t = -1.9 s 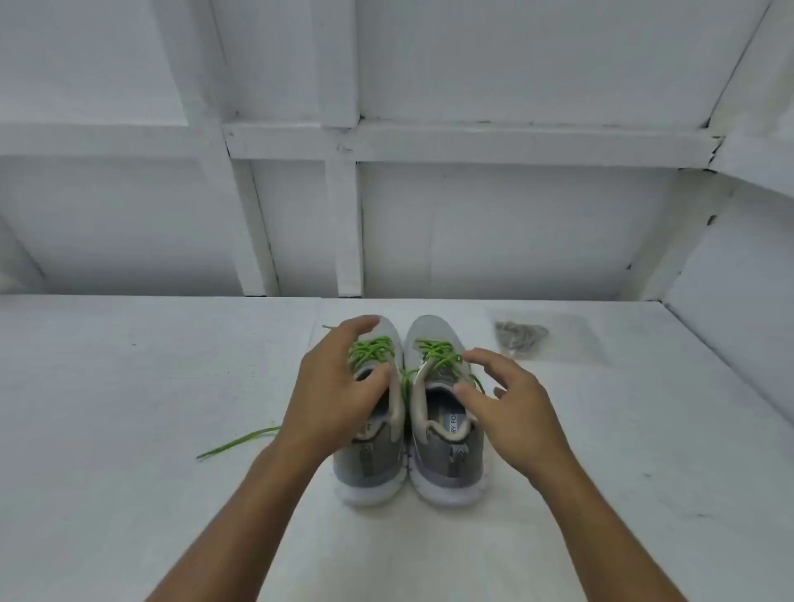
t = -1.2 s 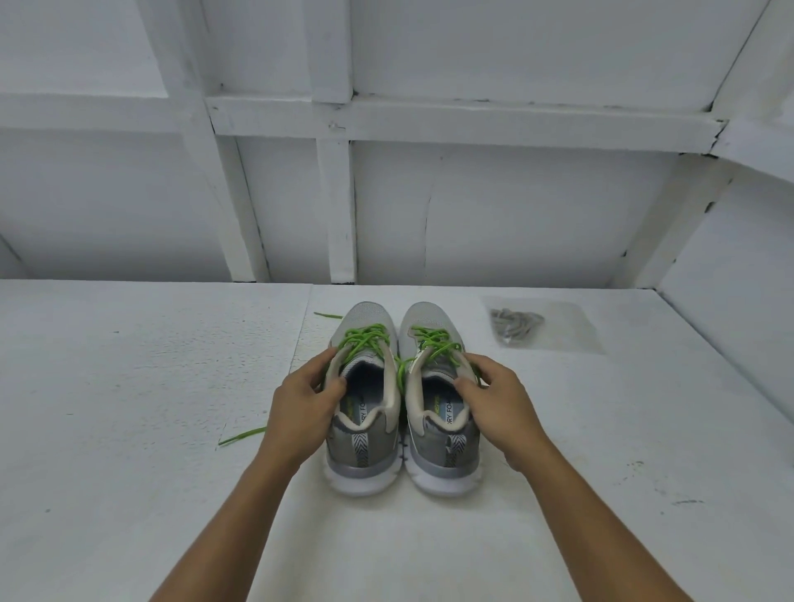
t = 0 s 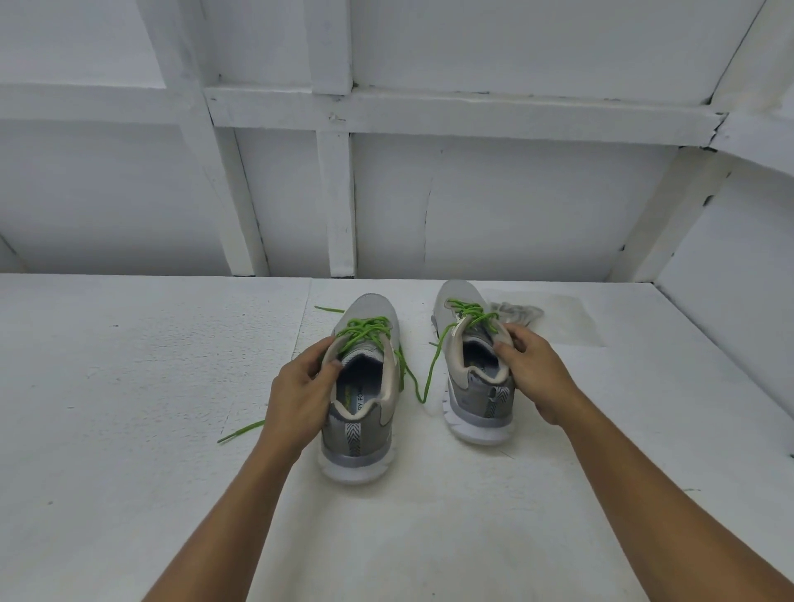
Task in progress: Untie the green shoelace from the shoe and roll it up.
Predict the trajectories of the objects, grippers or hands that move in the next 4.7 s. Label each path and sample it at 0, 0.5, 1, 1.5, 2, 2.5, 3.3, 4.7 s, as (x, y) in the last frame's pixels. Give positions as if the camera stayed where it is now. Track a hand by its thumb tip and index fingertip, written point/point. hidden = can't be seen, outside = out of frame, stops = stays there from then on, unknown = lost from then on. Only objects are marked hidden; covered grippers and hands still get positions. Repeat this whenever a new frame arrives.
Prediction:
gray sneaker: (475, 362) (470, 365) (460, 370) stops
green shoelace: (365, 331) (365, 331) (349, 340) (346, 335) (342, 339) (325, 312) (356, 333) (383, 331)
left hand: (335, 360)/(344, 335) (324, 342)/(318, 340) (325, 341)/(326, 343) (320, 344)/(326, 351) (319, 347)/(323, 358) (317, 349)/(329, 350) (315, 350)/(326, 352) (389, 350)/(387, 339)
right hand: (497, 342)/(488, 325) (490, 311)/(490, 280) (339, 348)/(336, 350) (358, 314)/(360, 319) (352, 321)/(354, 324) (342, 343)/(339, 340) (384, 305)/(366, 302) (404, 356)/(404, 395)

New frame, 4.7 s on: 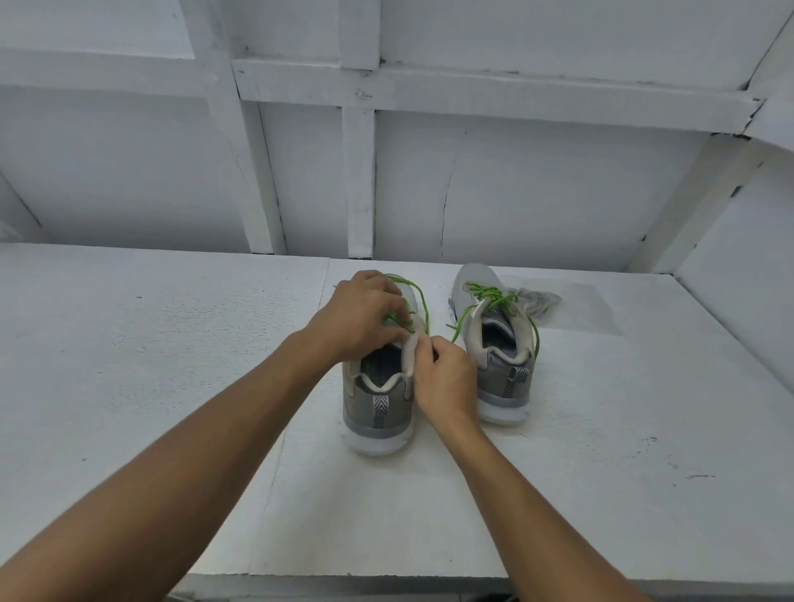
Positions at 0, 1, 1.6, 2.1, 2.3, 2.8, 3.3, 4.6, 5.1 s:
green shoelace: (403, 310) (391, 309) (387, 307) (406, 306) (390, 308) (386, 309) (379, 309) (389, 306) (380, 310)
left hand: (411, 328)/(408, 317) (369, 275)/(371, 278) (320, 247)/(323, 245) (409, 317)/(407, 314) (366, 282)/(366, 284) (335, 302)/(341, 302) (362, 307)/(352, 309) (341, 316)/(349, 322) (344, 317)/(353, 307)
right hand: (425, 334)/(425, 371) (426, 337)/(427, 373) (427, 337)/(428, 373) (427, 334)/(425, 370) (429, 335)/(428, 372) (423, 331)/(425, 366) (388, 307)/(382, 297) (431, 276)/(418, 249) (396, 296)/(392, 288)

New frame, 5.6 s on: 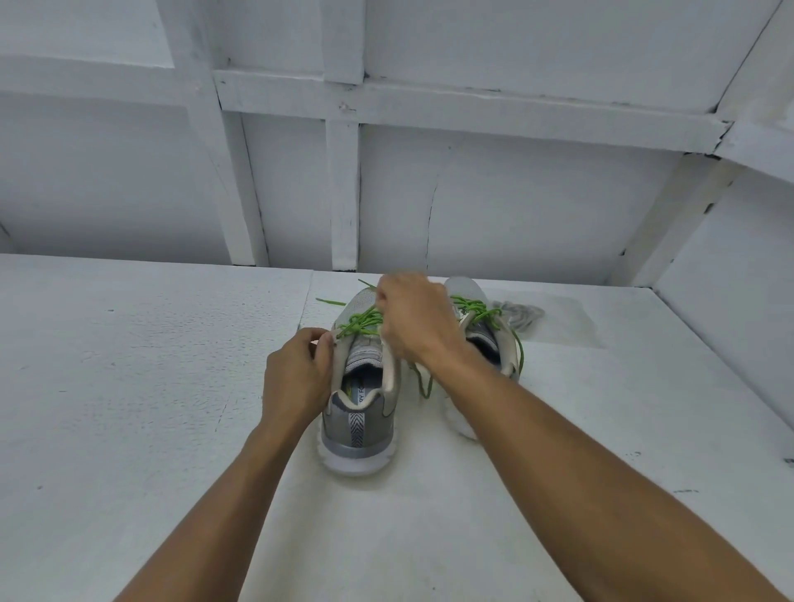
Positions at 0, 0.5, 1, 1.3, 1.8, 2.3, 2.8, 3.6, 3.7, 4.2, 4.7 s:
green shoelace: (363, 323) (344, 331) (342, 336) (360, 326) (370, 322) (369, 321) (375, 321) (369, 319) (378, 321) (368, 321) (367, 320)
left hand: (323, 330)/(328, 335) (321, 331)/(331, 337) (321, 331)/(331, 337) (322, 330)/(331, 335) (318, 333)/(326, 337) (349, 322)/(360, 303) (356, 290)/(352, 297) (315, 260)/(316, 238) (369, 308)/(377, 276) (305, 236)/(309, 238) (321, 310)/(315, 312)
right hand: (397, 307)/(384, 307) (362, 324)/(353, 321) (355, 332)/(345, 331) (384, 307)/(374, 312) (439, 295)/(434, 293) (388, 325)/(392, 365) (410, 337)/(392, 348) (412, 340)/(394, 355) stops

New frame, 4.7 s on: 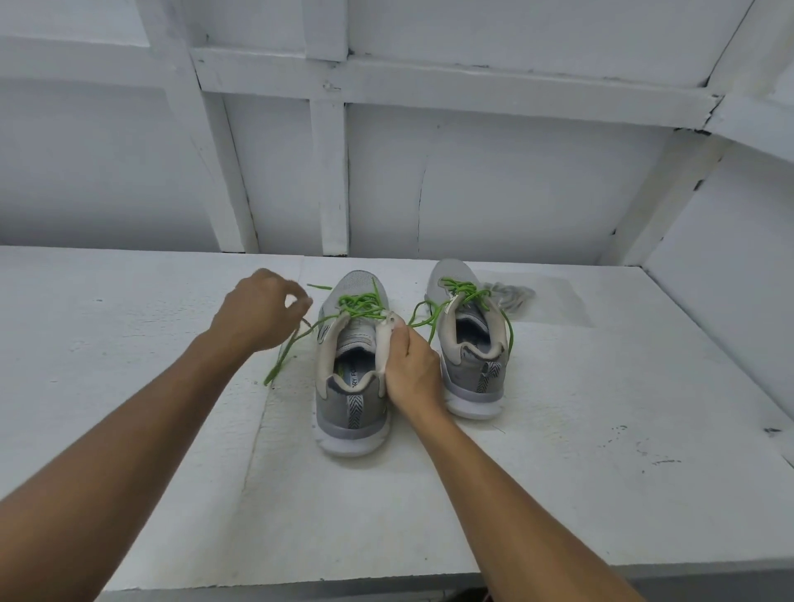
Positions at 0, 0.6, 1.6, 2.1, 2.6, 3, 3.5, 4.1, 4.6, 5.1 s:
green shoelace: (357, 304) (354, 304) (347, 306) (334, 312) (333, 310) (348, 307) (347, 307) (360, 305) (361, 304) (369, 305)
left hand: (310, 294)/(305, 297) (323, 308)/(332, 310) (314, 311)/(327, 315) (314, 311)/(331, 323) (313, 311)/(329, 319) (315, 312)/(319, 321) (314, 311)/(321, 314) (312, 313)/(320, 314) (330, 310)/(349, 292) (355, 290)/(343, 296)
right hand: (405, 321)/(389, 336) (369, 305)/(370, 288) (364, 287)/(357, 285) (351, 305)/(345, 305) (341, 311)/(334, 304) (376, 286)/(366, 262) (371, 286)/(356, 286) (423, 272)/(409, 266) (367, 307)/(381, 328) (395, 311)/(381, 333)

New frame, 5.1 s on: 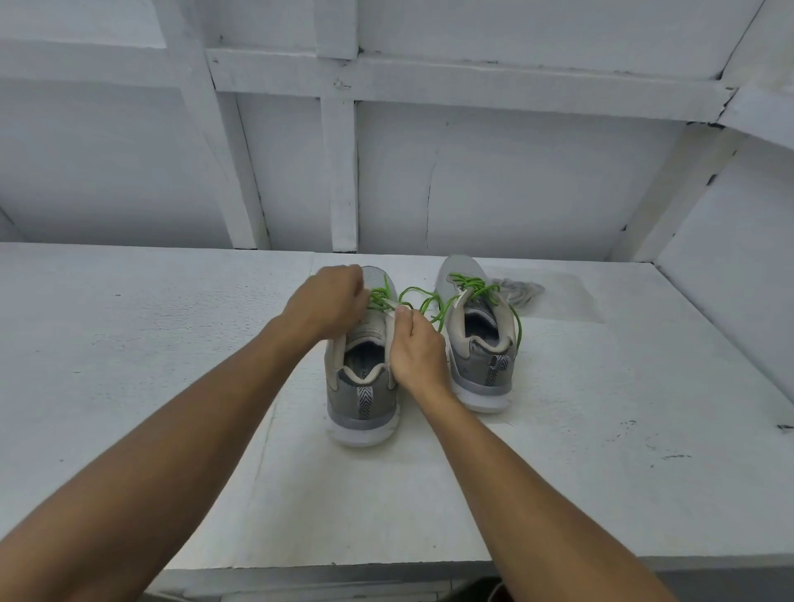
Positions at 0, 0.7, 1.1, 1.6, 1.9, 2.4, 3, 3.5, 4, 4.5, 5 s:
green shoelace: (378, 299) (372, 297) (382, 301) (384, 305) (366, 297) (385, 305) (365, 298) (366, 300) (370, 300) (339, 293) (328, 282)
left hand: (365, 285)/(353, 291) (350, 247)/(355, 248) (382, 296)/(391, 281) (386, 310)/(393, 304) (286, 228)/(287, 225) (380, 294)/(384, 296) (308, 235)/(315, 239) (317, 315)/(310, 314) (355, 291)/(354, 295) (317, 300)/(327, 320) (316, 300)/(326, 323)
right hand: (405, 305)/(391, 327) (408, 306)/(396, 323) (407, 307)/(393, 325) (406, 306)/(393, 322) (406, 306)/(392, 323) (406, 306)/(393, 324) (407, 307)/(393, 325) (408, 307)/(395, 323) (392, 299)/(400, 313) (353, 300)/(344, 296) (354, 290)/(342, 291)

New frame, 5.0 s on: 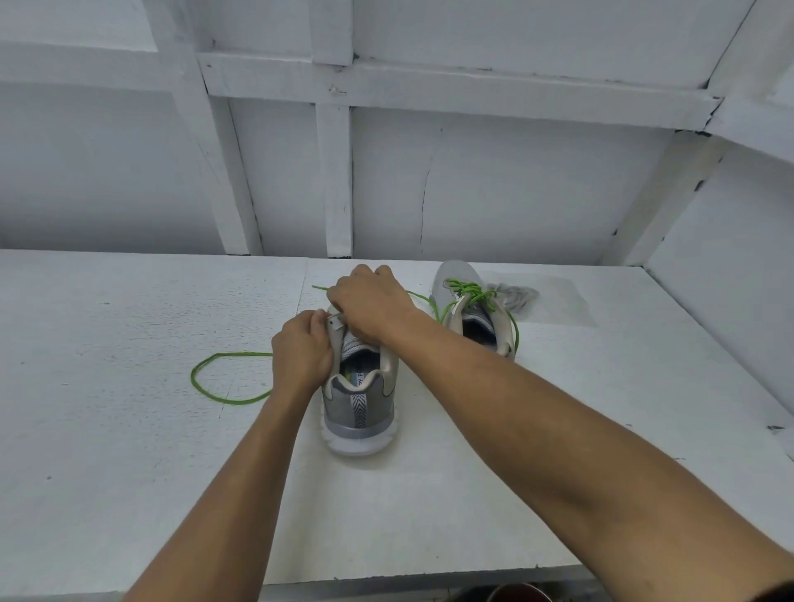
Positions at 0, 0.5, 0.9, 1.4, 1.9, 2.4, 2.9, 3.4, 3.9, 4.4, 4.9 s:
green shoelace: (325, 289) (351, 306) (363, 304) (358, 306) (346, 312) (345, 311) (361, 303) (368, 303) (374, 302) (367, 305) (369, 306)
left hand: (313, 308)/(323, 331) (313, 309)/(324, 323) (314, 307)/(326, 323) (314, 307)/(325, 334) (315, 307)/(323, 336) (313, 309)/(324, 335) (314, 309)/(325, 315) (315, 310)/(326, 316) (316, 311)/(325, 316) (316, 309)/(326, 318) (339, 308)/(357, 296)
right hand: (352, 297)/(339, 298) (375, 283)/(363, 254) (403, 249)/(392, 238) (389, 274)/(377, 265) (368, 301)/(354, 295) (363, 306)/(351, 300) (396, 271)/(379, 265) (421, 260)/(403, 251) (446, 255)/(433, 253) (413, 353)/(414, 337) (387, 303)/(389, 330)

